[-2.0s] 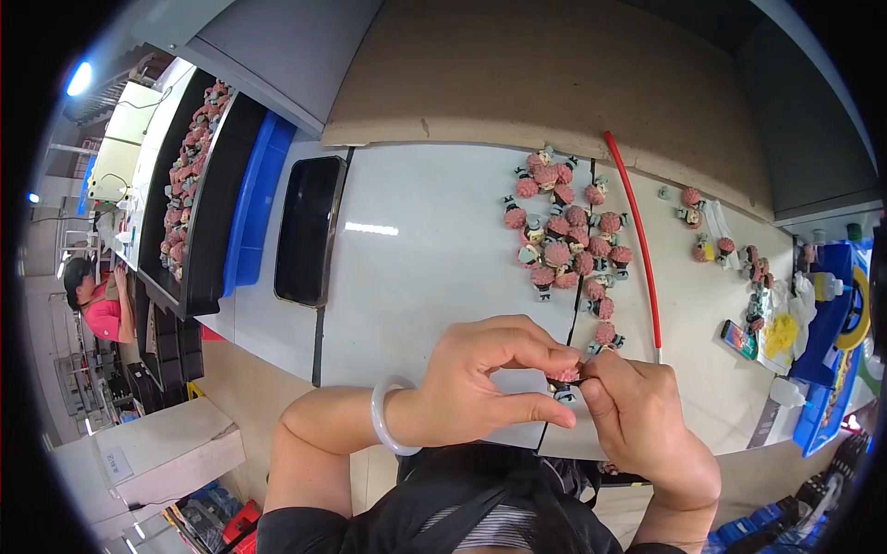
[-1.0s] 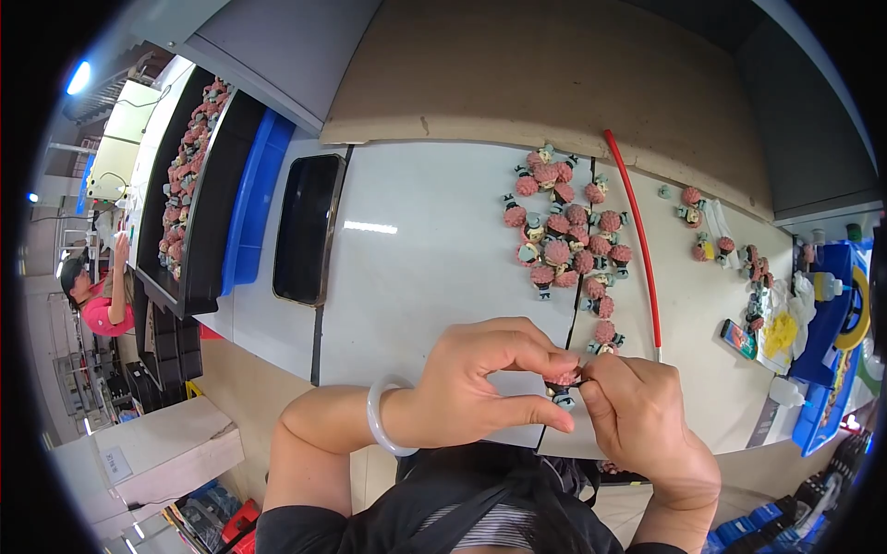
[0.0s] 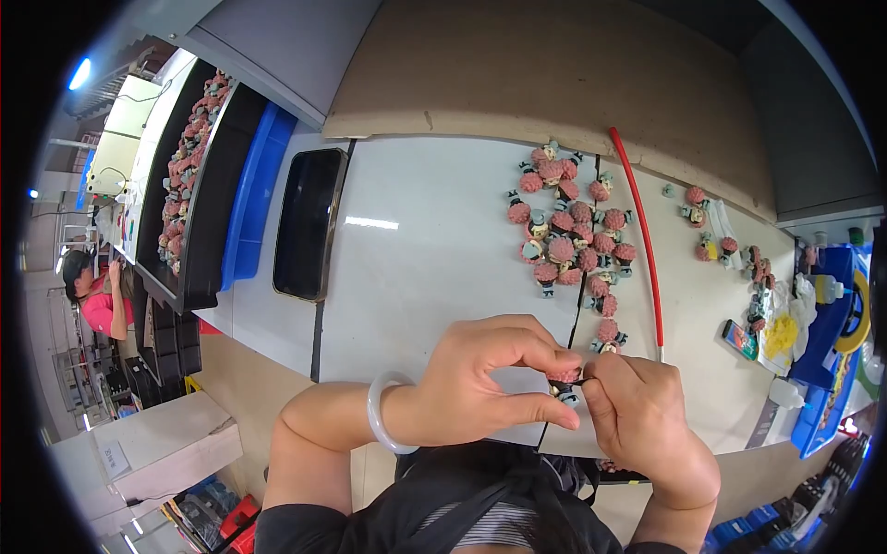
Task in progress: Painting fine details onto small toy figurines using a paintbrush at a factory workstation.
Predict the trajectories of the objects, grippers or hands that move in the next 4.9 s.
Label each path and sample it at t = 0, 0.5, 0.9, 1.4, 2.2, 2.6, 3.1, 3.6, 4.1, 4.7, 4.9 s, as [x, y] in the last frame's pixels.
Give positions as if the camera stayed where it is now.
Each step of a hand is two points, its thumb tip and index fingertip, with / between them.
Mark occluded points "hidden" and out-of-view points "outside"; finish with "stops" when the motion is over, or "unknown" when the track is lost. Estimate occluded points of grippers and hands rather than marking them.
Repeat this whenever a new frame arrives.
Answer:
right hand: [583, 381]/[594, 381] [572, 393]/[594, 373] [564, 404]/[594, 371] stops

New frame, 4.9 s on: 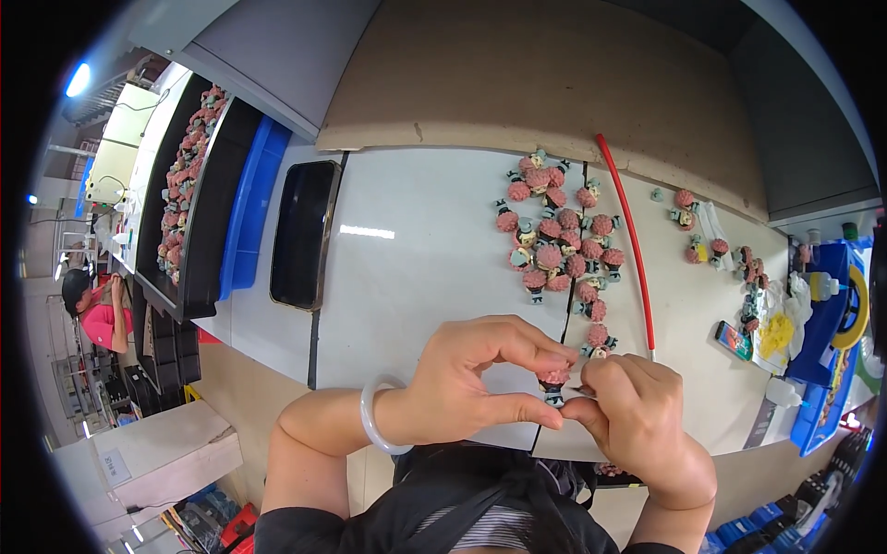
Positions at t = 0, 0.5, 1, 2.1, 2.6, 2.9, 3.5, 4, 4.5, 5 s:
small pink and teal toy figurine: [553, 385] [555, 391] [552, 394] [559, 370] [547, 353] [558, 354] [566, 369] [563, 372] [558, 371] [555, 373]
long red paintbrush: [638, 252] [638, 252] [638, 252] [723, 404] [697, 236] [658, 244] stops
slim black and metal craft knife: [583, 391] [577, 392] [575, 394] [678, 412] [700, 296] [644, 356] [597, 374] [590, 377] [584, 374] [582, 373]
left hand: [546, 431]/[556, 370] [541, 433]/[557, 374] [541, 435]/[552, 379] [554, 384]/[545, 358] [553, 384]/[578, 338] [551, 366]/[575, 338] [557, 394]/[572, 353] [550, 392]/[574, 357] [544, 387]/[570, 352] [536, 387]/[567, 358]
right hand: [553, 409]/[592, 382] [550, 408]/[592, 395] [543, 412]/[586, 393] [638, 367]/[657, 379] [694, 295]/[699, 295] [625, 354]/[628, 342] [577, 382]/[610, 376] [566, 383]/[609, 384] [559, 381]/[605, 384] [556, 380]/[601, 382]

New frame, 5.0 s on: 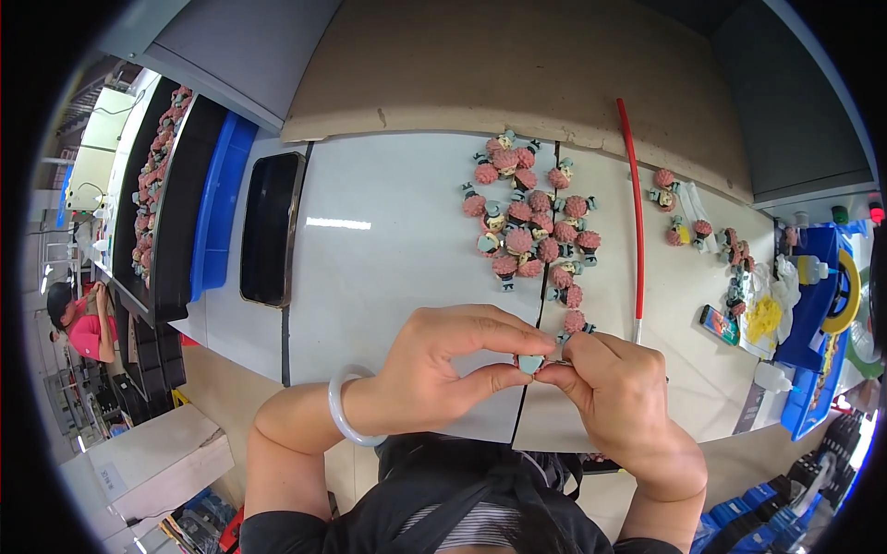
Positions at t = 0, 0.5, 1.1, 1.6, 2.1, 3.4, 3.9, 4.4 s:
small pink and teal toy figurine: [529, 364] [534, 350] [539, 367] [537, 374] [540, 377] [539, 375] [540, 380] [534, 369]
slim black and metal craft knife: [559, 363] [568, 360] [564, 375] [561, 385] [561, 391] [557, 387] [563, 389] [560, 375]
left hand: [510, 379]/[541, 349] [522, 378]/[542, 330] [532, 406]/[550, 342] [532, 412]/[548, 349] [531, 415]/[549, 356] [529, 407]/[547, 353] [526, 409]/[548, 353] [526, 404]/[545, 342]
right hand: [531, 371]/[580, 372] [542, 371]/[585, 364] [540, 384]/[583, 374] [538, 391]/[581, 381] [534, 396]/[579, 385] [535, 389]/[581, 383] [529, 398]/[578, 385] [535, 394]/[578, 377]

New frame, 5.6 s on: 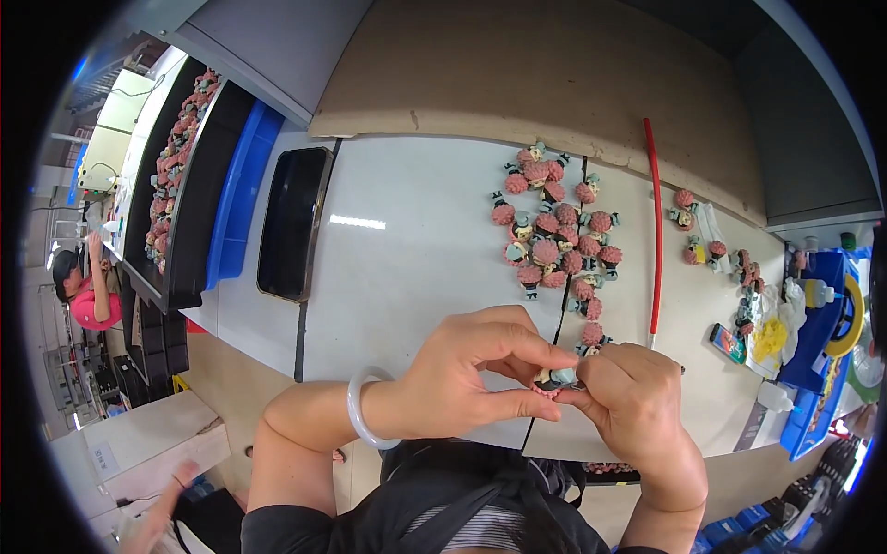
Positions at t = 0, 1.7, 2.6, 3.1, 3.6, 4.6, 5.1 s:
small pink and teal toy figurine: [554, 382] [550, 375] [543, 337] [556, 361] [559, 366] [570, 381] [567, 388]
long red paintbrush: [660, 242] [660, 242] [649, 247] [750, 384] [740, 367] [659, 236] [659, 236]
slim black and metal craft knife: [577, 388] [579, 383] [656, 307] [715, 387] [702, 376] [597, 387] [593, 394]
left hand: [546, 422]/[567, 360] [546, 410]/[554, 357] [539, 371]/[538, 315] [546, 385]/[553, 346] [544, 383]/[551, 345] [549, 404]/[587, 357] [546, 413]/[586, 366]
right hand: [548, 399]/[595, 385] [565, 389]/[574, 349] [656, 316]/[670, 305] [681, 347]/[701, 351] [684, 331]/[690, 336] [571, 395]/[598, 371] [551, 408]/[595, 386]

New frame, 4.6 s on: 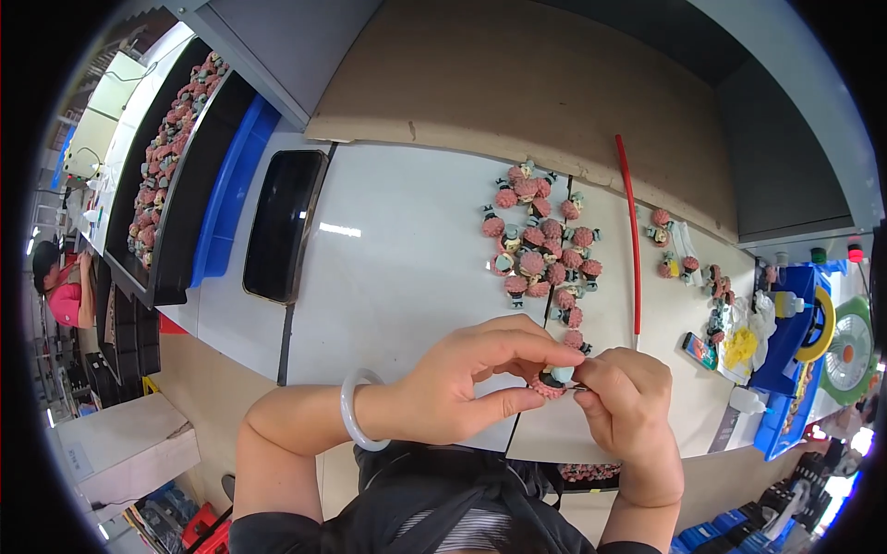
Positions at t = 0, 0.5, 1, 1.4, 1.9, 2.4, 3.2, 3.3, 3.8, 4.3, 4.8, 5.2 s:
slim black and metal craft knife: [578, 388] [574, 394] [571, 392] [566, 397] [566, 395] hidden hidden hidden hidden [585, 373] [565, 382] [558, 381]
left hand: [535, 403]/[570, 358] [533, 412]/[569, 367] [535, 414]/[569, 366] [535, 415]/[569, 366] [535, 415]/[569, 366] [533, 419]/[567, 373] [531, 409]/[570, 376] [532, 411]/[568, 375] [530, 414]/[570, 382] [532, 382]/[563, 344] [528, 393]/[557, 361] [522, 390]/[555, 362]
right hand: [554, 396]/[579, 372] [535, 408]/[576, 387] [534, 406]/[578, 392] [539, 407]/[579, 391] [536, 404]/[577, 391] [535, 408]/[577, 397] [533, 407]/[580, 392] [533, 407]/[577, 392] [536, 413]/[566, 395] [569, 379]/[588, 355] [545, 387]/[579, 379] [545, 386]/[571, 378]

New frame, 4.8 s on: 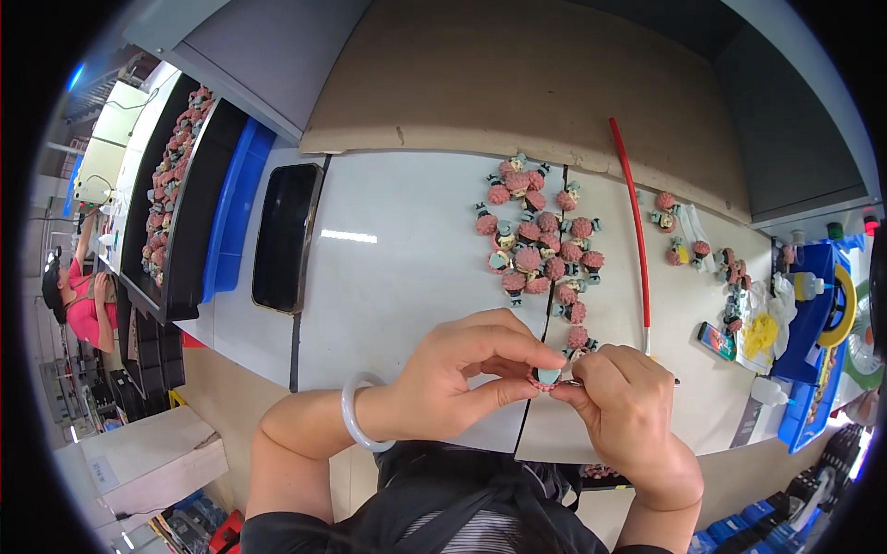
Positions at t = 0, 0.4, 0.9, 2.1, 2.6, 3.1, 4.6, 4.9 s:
small pink and teal toy figurine: [546, 377] [541, 380] [542, 377] [540, 381] [541, 384] [540, 384] [540, 389] [537, 359]
slim black and metal craft knife: [570, 382] [562, 381] [561, 377] [566, 386] [565, 389] [565, 388] [560, 395] [670, 295]
left hand: [528, 395]/[555, 362] [523, 392]/[554, 363] [520, 394]/[546, 364] [539, 419]/[551, 357] [539, 425]/[551, 362] [539, 422]/[551, 362] [531, 429]/[550, 372] [538, 391]/[544, 337]
right hand: [548, 389]/[584, 379] [549, 387]/[576, 379] [548, 384]/[575, 376] [540, 394]/[574, 382] [538, 401]/[572, 387] [539, 401]/[572, 384] [532, 410]/[574, 392] [647, 301]/[669, 291]

